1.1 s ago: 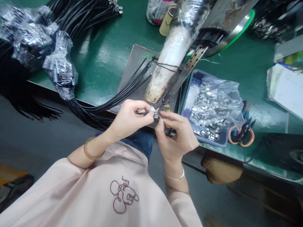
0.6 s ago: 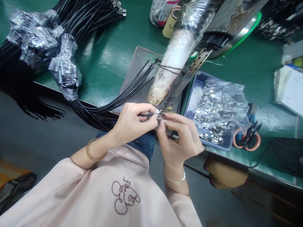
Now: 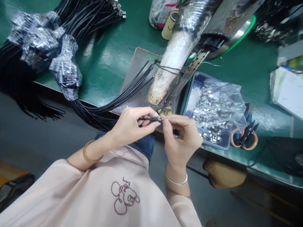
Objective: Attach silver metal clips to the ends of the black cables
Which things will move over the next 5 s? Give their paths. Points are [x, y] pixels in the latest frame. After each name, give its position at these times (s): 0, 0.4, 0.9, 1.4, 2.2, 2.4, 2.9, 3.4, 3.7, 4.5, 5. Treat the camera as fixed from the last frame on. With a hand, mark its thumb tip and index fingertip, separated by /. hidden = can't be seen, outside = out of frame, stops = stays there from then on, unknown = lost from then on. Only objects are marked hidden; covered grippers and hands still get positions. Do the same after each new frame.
black cable: [146, 119] [141, 123] [145, 118] [144, 117] [143, 121] [144, 118] [145, 116] [145, 121] [143, 124] [142, 129] [141, 127]
small silver metal connector: [160, 119] [158, 121] [159, 116] [158, 118] [158, 121] [159, 118] [159, 116] [159, 119] [160, 127] [158, 134] [157, 123]
left hand: [156, 123]/[156, 123] [157, 125]/[154, 128] [157, 119]/[154, 123] [156, 117]/[157, 122] [154, 123]/[155, 127] [156, 119]/[157, 123] [158, 118]/[157, 121] [157, 123]/[154, 126] [153, 127]/[155, 132] [162, 139]/[154, 138] [153, 128]/[147, 131]
right hand: [163, 120]/[164, 123] [160, 122]/[161, 125] [161, 120]/[161, 124] [160, 120]/[161, 123] [167, 121]/[166, 123] [160, 121]/[161, 124] [161, 118]/[160, 121] [161, 122]/[161, 123] [163, 124]/[165, 129] [188, 115]/[191, 119] [164, 125]/[159, 128]

